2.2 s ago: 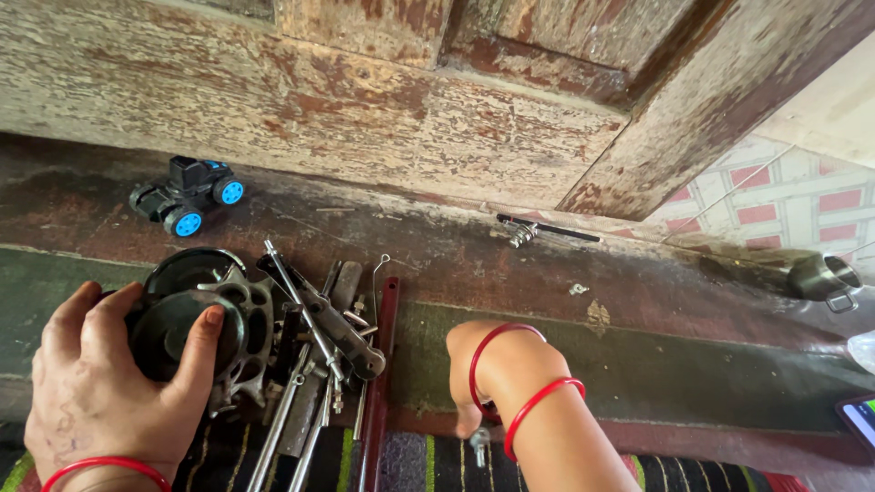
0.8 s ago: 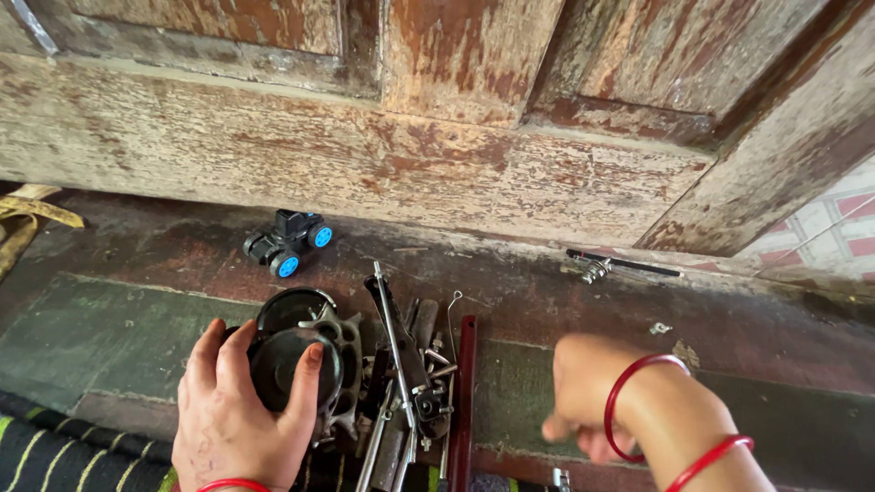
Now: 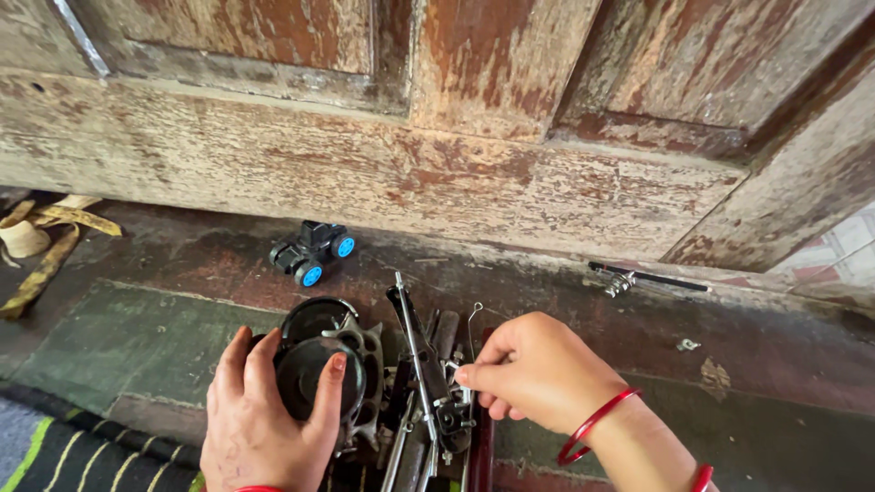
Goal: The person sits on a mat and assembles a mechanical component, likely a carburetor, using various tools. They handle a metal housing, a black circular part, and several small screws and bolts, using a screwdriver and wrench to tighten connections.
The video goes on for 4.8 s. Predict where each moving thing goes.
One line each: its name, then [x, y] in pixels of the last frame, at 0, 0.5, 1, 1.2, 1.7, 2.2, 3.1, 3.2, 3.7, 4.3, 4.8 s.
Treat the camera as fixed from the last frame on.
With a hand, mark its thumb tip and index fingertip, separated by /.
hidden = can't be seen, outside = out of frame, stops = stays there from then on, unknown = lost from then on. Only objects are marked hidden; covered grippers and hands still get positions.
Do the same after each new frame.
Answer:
maroon metal bar: [483, 435] [483, 435] [483, 435] [483, 435] [483, 435] [488, 420] [543, 460] stops
left hand: [337, 363]/[269, 331] [338, 360]/[271, 330] [346, 368]/[260, 321] [360, 385]/[273, 328] outside/[424, 421] [444, 485]/[445, 402] [431, 460]/[436, 422] [433, 451]/[435, 423] [432, 456]/[439, 419] outside/[457, 416] outside/[450, 411]
right hand: [454, 368]/[478, 391] [488, 332]/[498, 352] [488, 424]/[504, 395] [474, 462]/[504, 402] [481, 449]/[505, 424] [473, 435]/[497, 462] [538, 435]/[574, 434] [527, 407]/[544, 401] [488, 430]/[492, 406] [492, 439]/[506, 410] [512, 419]/[520, 401]

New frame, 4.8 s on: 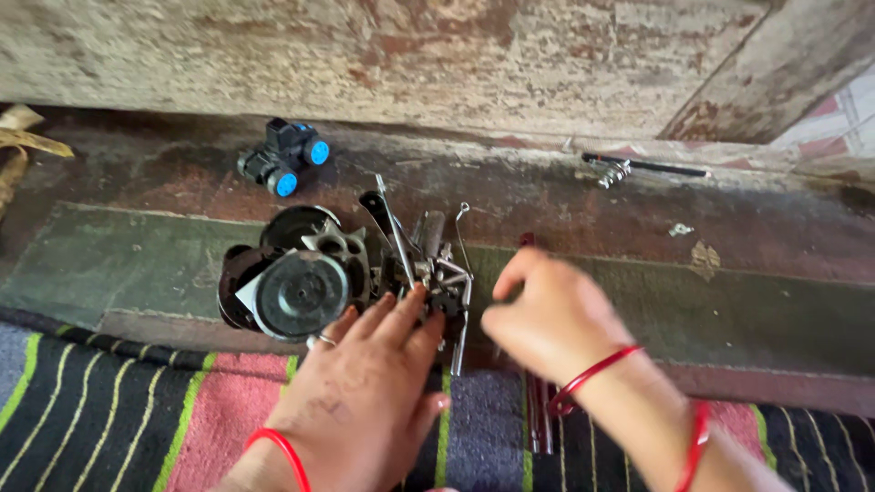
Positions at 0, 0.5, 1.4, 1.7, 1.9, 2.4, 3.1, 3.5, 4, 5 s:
small black clamp: [446, 301] [446, 301] [442, 321] [461, 304] [550, 298] [556, 357] [587, 365] stops
flat black lever plate: [387, 230] [387, 230] [387, 230] [387, 230] [387, 230] [408, 257] [403, 238] [426, 253] [560, 263] [678, 417]
thin threaded rod: [396, 232] [406, 231] [405, 231] [405, 231] [405, 231] [400, 234] [403, 233] [414, 229] [403, 234] [403, 234]
left hand: [442, 401]/[433, 310] [428, 386]/[407, 320] [426, 395]/[410, 320] [417, 391]/[409, 308] [412, 388]/[409, 308] [426, 353]/[432, 339] [449, 332]/[436, 325] [453, 315]/[432, 321] [564, 382]/[558, 334] [439, 343]/[408, 331]
right hand: [499, 315]/[508, 298] [549, 316]/[554, 311] [441, 347]/[442, 309] [461, 330]/[461, 297] [540, 323]/[561, 301] [550, 338]/[563, 341] [536, 300]/[553, 302] [526, 288]/[546, 294] [547, 271]/[526, 234] [554, 323]/[578, 329]

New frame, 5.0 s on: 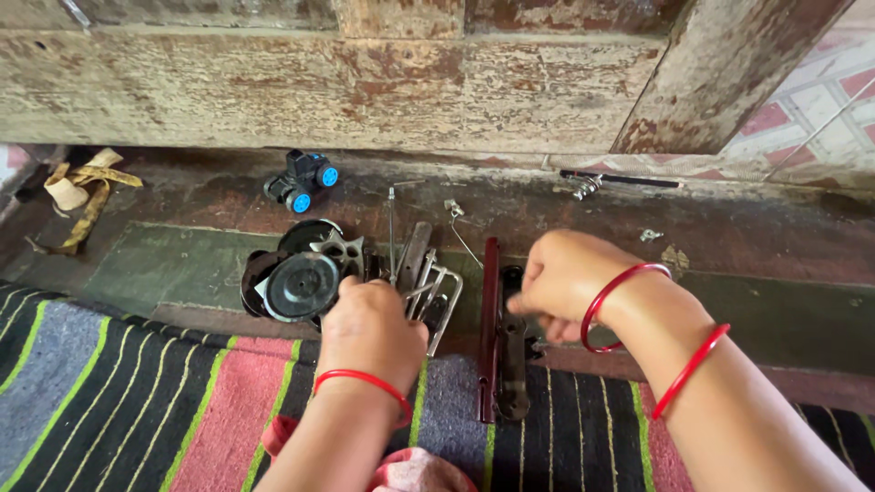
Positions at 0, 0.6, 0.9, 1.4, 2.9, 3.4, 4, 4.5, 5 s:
slim bent metal lever: [421, 290] [533, 323] [529, 330] [543, 314] stops
L-shaped hex wrench: [448, 309] [448, 309] [453, 283] [461, 274] [559, 334] [568, 338] stops
long silver rod: hidden hidden [361, 352] [361, 352] hidden hidden hidden hidden [376, 297]
left hand: [413, 322]/[389, 312] [420, 318]/[417, 303] [431, 333]/[425, 312] [465, 301]/[453, 294] [429, 313]/[402, 276] [396, 305]/[377, 286] [379, 345]/[355, 335] [365, 375]/[349, 342] [359, 333]/[341, 340]
right hand: [509, 305]/[532, 312] [534, 292]/[549, 302] [529, 314]/[548, 324] [464, 257]/[487, 285] [511, 284]/[535, 266] [496, 281]/[522, 286] [393, 334]/[382, 309] [378, 343]/[388, 312] [382, 315]/[411, 296]

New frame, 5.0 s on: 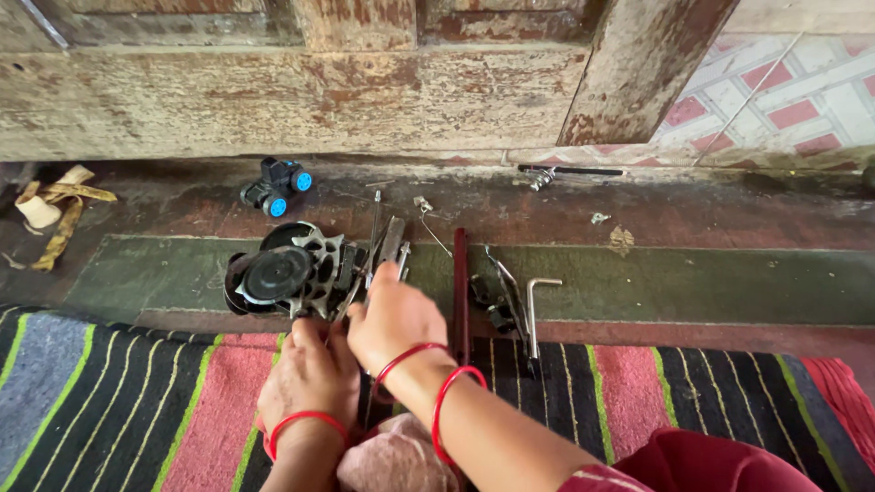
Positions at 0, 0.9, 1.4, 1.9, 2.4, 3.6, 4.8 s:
silver shaft with collar: [402, 262] [385, 314] [374, 354] [396, 304] [488, 307] [421, 285] [421, 285]
flat grey metal bar: [390, 249] [390, 249] [390, 249] [390, 249] [390, 249] [390, 249] [374, 257]
right hand: [359, 307]/[386, 288] [396, 299]/[419, 271] [378, 311]/[402, 264] [413, 274]/[424, 255] [491, 298]/[506, 303] [392, 300]/[411, 272] [352, 305]/[387, 257]

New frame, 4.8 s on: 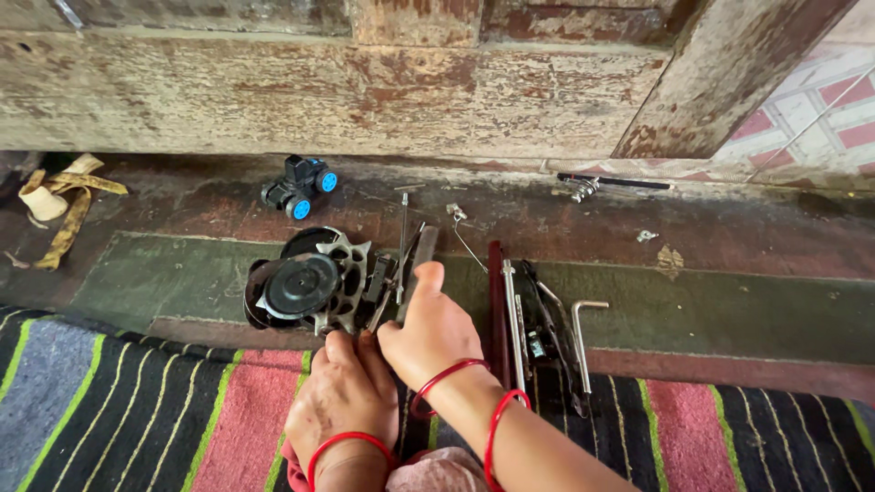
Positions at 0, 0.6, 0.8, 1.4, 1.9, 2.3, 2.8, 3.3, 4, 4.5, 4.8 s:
flat grey metal bar: [418, 273] [528, 288] [547, 337] [567, 375] stops
long silver rod: hidden [397, 277] [398, 278] [413, 300] [521, 294] [513, 309] [540, 357] stops
thin threaded rod: [402, 247] [402, 247] [402, 247] [426, 231] [469, 214] stops
small brass fitting: hidden hidden hidden hidden [462, 293] [463, 286] [512, 295] [539, 346] stops
right hand: [392, 323]/[428, 271] [517, 330]/[541, 265] [544, 363]/[555, 311] [523, 281]/[519, 288] [504, 294]/[509, 307] [519, 312]/[528, 336] [515, 278]/[505, 284] [502, 280]/[528, 298] [456, 273]/[452, 260] [451, 269]/[444, 263] [407, 278]/[398, 225]

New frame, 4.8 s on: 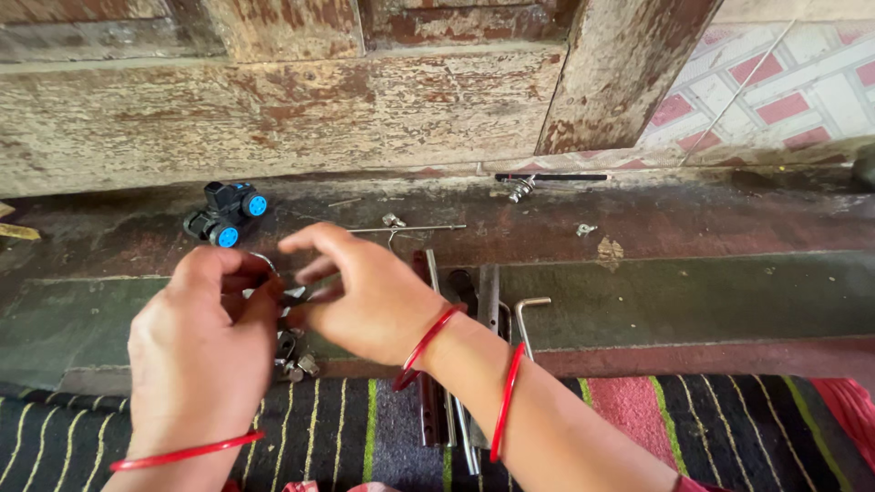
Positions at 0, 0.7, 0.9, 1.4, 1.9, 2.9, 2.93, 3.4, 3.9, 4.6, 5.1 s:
bent wire with loop: [392, 241] [392, 241] [392, 241] [392, 241] [377, 247] [332, 257] [329, 255] [373, 292] hidden hidden hidden
black metal bracket: [284, 297] [455, 341] [448, 346] [448, 346] [448, 346] [448, 346] [448, 346] hidden hidden hidden hidden
left hand: [267, 281]/[253, 271] [361, 326]/[352, 284] [348, 326]/[344, 296] [392, 287]/[389, 247] [383, 307]/[395, 273] [324, 290]/[313, 289] [328, 292]/[315, 295] [392, 346]/[375, 340] [299, 335]/[280, 306] [265, 331]/[216, 299] [250, 330]/[187, 291]
right hand: [297, 310]/[285, 254] [466, 303]/[468, 313] [483, 315]/[483, 305] [418, 280]/[435, 268] [394, 271]/[411, 272] [391, 269]/[416, 273] [387, 269]/[412, 272] [385, 311]/[377, 311] [438, 325]/[434, 328] [315, 340]/[310, 302] [318, 325]/[323, 292]

